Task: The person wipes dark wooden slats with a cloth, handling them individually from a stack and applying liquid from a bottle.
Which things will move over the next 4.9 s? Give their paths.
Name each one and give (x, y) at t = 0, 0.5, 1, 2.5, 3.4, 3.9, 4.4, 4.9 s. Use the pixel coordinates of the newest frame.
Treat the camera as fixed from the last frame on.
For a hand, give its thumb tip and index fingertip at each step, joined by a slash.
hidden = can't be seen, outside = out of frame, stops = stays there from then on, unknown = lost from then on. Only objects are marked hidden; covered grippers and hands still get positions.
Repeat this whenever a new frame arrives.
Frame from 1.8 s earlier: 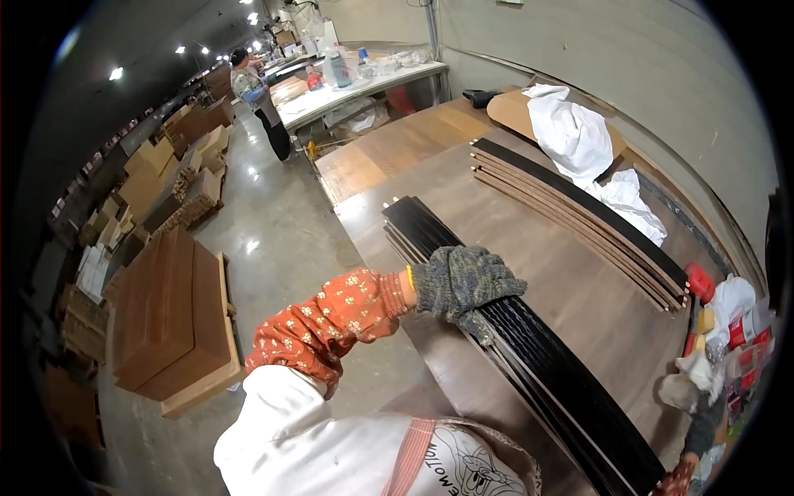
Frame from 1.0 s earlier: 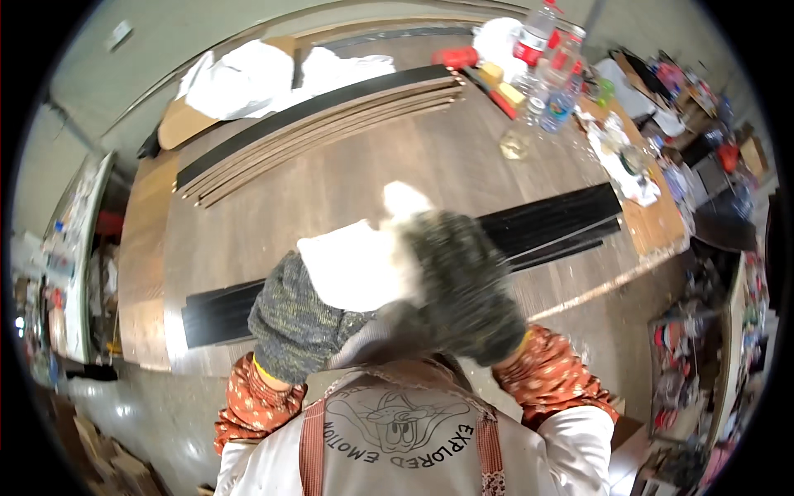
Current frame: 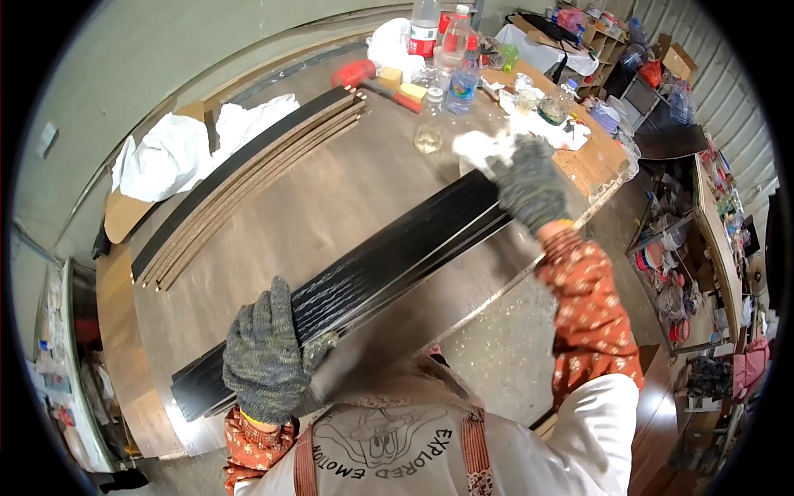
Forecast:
white wiping cloth: (490, 151) (528, 151) (514, 118) (500, 123) stops
black wooden slat: (366, 267) (412, 229) (436, 214) (392, 252) (352, 290) (350, 292) (383, 267) (371, 274)
small dark utility knife: hidden hidden hidden hidden hidden (481, 221) (447, 215) (420, 223)
left hand: (326, 340)/(278, 280) (318, 342)/(270, 290) (292, 361)/(239, 318) (315, 347)/(271, 292) (333, 340)/(287, 282) (341, 340)/(296, 277) (377, 305)/(339, 248) (375, 304)/(323, 255)
right hand: (484, 175)/(479, 150) (552, 146)/(557, 146) (505, 138)/(509, 130) (535, 163)/(530, 150) (454, 227)/(446, 211) (508, 224)/(477, 193) (477, 216)/(434, 204) (454, 210)/(425, 207)

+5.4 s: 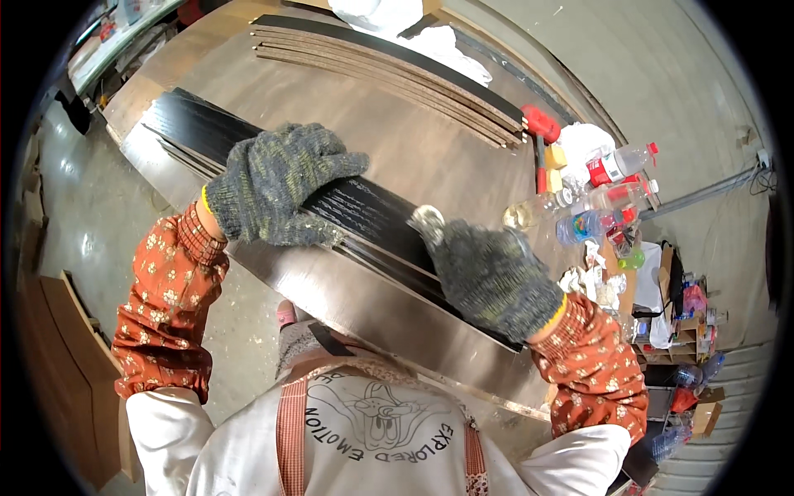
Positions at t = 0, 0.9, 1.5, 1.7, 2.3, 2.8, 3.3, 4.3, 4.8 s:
white wiping cloth: (578, 283) (578, 283) (578, 283) (578, 283) (578, 283) (578, 283) (578, 283) (597, 287) (571, 299)
black wooden slat: (354, 208) (353, 204) (359, 204) (364, 213) (386, 236) (389, 240) (394, 249) (360, 239) (360, 239)
small clear bottle with white cap: (530, 212) (530, 212) (530, 212) (530, 212) (530, 212) (530, 212) (530, 212) (529, 210) (569, 267)
small dark utility knife: (417, 228) (418, 225) (426, 230) (485, 270) (442, 249) hidden hidden (507, 334) (507, 334)
left hand: (330, 240)/(358, 159) (328, 234)/(355, 154) (334, 235)/(363, 156) (327, 235)/(355, 157) (359, 252)/(397, 186) (360, 252)/(398, 191) (355, 254)/(400, 192) (528, 225)/(533, 204) (553, 284)/(578, 252)
right hand: (450, 256)/(448, 234) (446, 260)/(440, 225) (450, 268)/(447, 242) (507, 290)/(506, 266) (468, 282)/(472, 284) (523, 293)/(527, 296) (566, 348)/(568, 345) (594, 302)/(598, 291) (557, 303)/(568, 285)

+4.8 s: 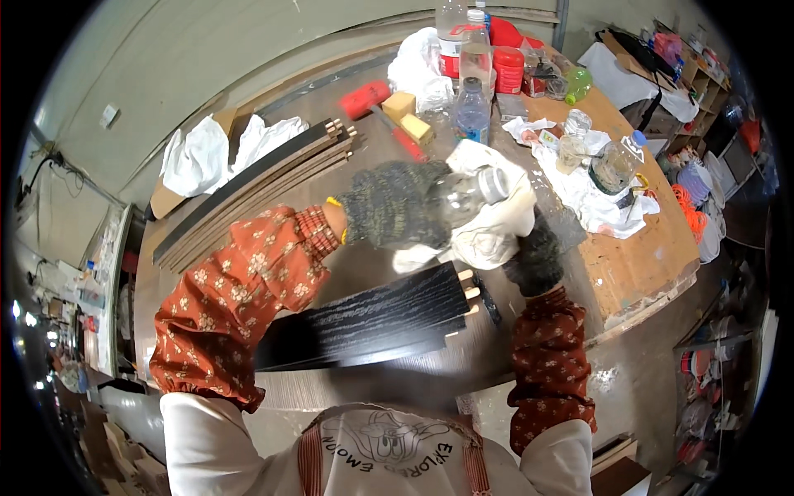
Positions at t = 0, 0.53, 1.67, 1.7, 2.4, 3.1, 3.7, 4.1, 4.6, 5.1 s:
white wiping cloth: (494, 223) (508, 192) (354, 278) (333, 287) (258, 314) (319, 298) (487, 259) (462, 214) (454, 220) (434, 200)
black wooden slat: (310, 335) (310, 335) (310, 335) (310, 335) (277, 342) (295, 337) (298, 336) (302, 343) stops
small clear bottle with white cap: (459, 198) (440, 183) (317, 199) (311, 201) (305, 205) (305, 205) (305, 205) (307, 202) (395, 200) (384, 189)
left hand: (450, 237)/(455, 173) (417, 219)/(416, 156) (323, 206)/(319, 189) (319, 210)/(315, 192) (248, 374)/(237, 320) (249, 374)/(242, 320) (243, 380)/(241, 319) (313, 214)/(295, 172) (393, 207)/(399, 174) (372, 197)/(369, 182)
right hand: (499, 233)/(495, 204) (496, 229)/(504, 207) (426, 285)/(407, 243) (404, 296)/(380, 263) (284, 355)/(284, 306) (396, 308)/(393, 275) (541, 228)/(560, 218) (520, 202)/(526, 184) (478, 216)/(482, 188) (465, 213)/(463, 195)

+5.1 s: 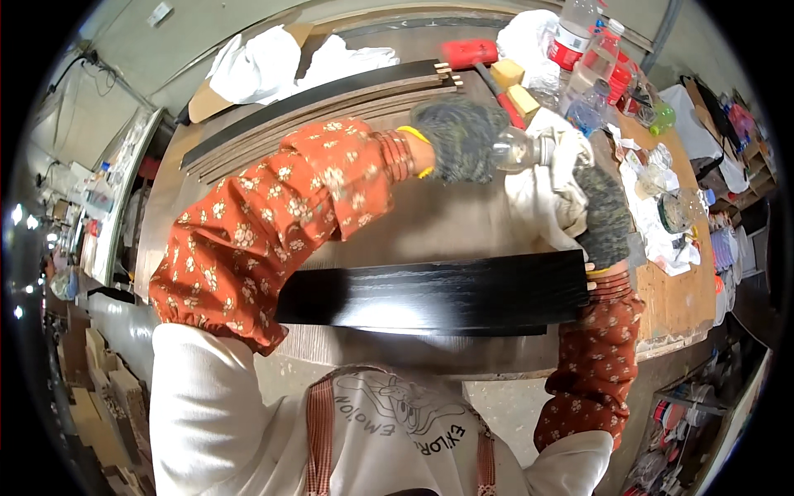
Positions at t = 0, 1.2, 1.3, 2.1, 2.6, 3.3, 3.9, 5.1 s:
white wiping cloth: (548, 180) (405, 271) (439, 268) (517, 268) (492, 255) (505, 271) (363, 280) (613, 216)
black wooden slat: (378, 295) (338, 294) (347, 297) (354, 288) (350, 291) (344, 294) stops
small clear bottle with white cap: (506, 150) (376, 151) stops
left hand: (486, 153)/(485, 137) (292, 315)/(295, 256) (295, 317)/(297, 255) (299, 319)/(302, 256) (293, 321)/(295, 255) (287, 323)/(292, 258) (292, 325)/(301, 260) (291, 320)/(293, 253)
right hand: (563, 201)/(565, 183) (403, 331)/(396, 285) (420, 338)/(425, 284) (502, 290)/(509, 255) (467, 292)/(478, 263) (481, 304)/(487, 267) (371, 322)/(371, 294) (616, 246)/(620, 220)

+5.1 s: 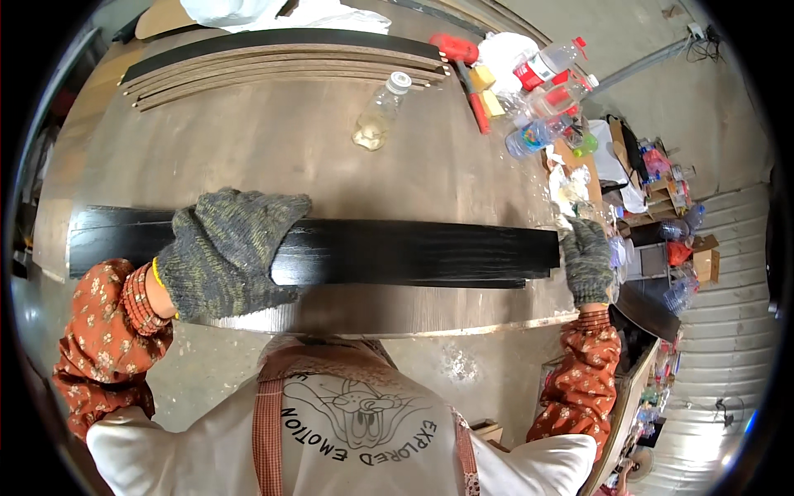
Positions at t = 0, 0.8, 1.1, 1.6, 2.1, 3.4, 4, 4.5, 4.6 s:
white wiping cloth: (564, 211) (349, 196) (390, 194) (432, 135) (443, 142) (494, 119) (502, 193) (242, 192) (169, 198)
black wooden slat: (335, 250) (299, 234) (303, 227) (329, 222) (387, 246) (387, 246) (387, 246) (214, 210) (160, 215)
small clear bottle with white cap: (378, 115) (378, 115) (378, 115) (378, 115) (378, 115) (442, 119) (448, 137) stops
left hand: (287, 287)/(294, 202) (279, 263)/(292, 182) (272, 252)/(285, 176) (257, 251)/(280, 167) (307, 155)/(298, 93) (451, 109)/(453, 100) (278, 67)/(272, 46) (125, 177)/(116, 147) (106, 187)/(90, 158)
right hand: (565, 231)/(569, 214) (390, 223)/(362, 203) (403, 215)/(388, 200) (439, 144)/(424, 126) (448, 138)/(431, 123) (516, 141)/(522, 115) (516, 240)/(511, 201) (281, 235)/(245, 201) (202, 232)/(173, 205)

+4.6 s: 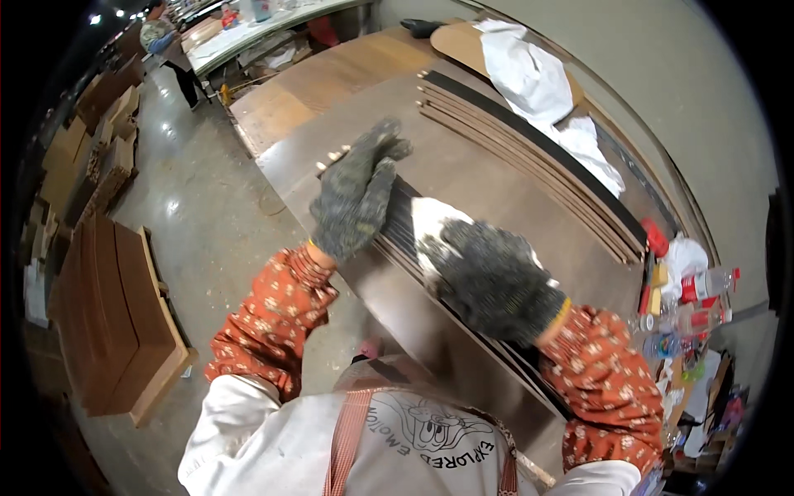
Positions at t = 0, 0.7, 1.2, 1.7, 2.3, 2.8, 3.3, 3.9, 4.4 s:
white wiping cloth: (440, 233) (346, 168) (301, 103) (619, 380) (633, 437) (628, 427) (599, 320) (465, 372) (575, 331)
black wooden slat: (409, 229) (430, 279) (531, 332) (525, 345) (536, 364) (547, 345) (525, 335) (550, 349) (470, 263)
left hand: (386, 166)/(387, 128) (465, 374)/(483, 360) (431, 335)/(466, 321) (447, 314)/(472, 308) (485, 327)/(520, 298) (499, 328)/(537, 280) (488, 339)/(539, 287) (511, 366)/(569, 302) (561, 353)/(579, 338)
right hand: (448, 282)/(440, 241) (359, 204)/(350, 172) (402, 225)/(406, 191) (594, 411)/(613, 400) (633, 454)/(649, 441) (649, 415)/(657, 406) (573, 375)/(595, 350) (667, 470)/(676, 465) (566, 409)/(611, 359)

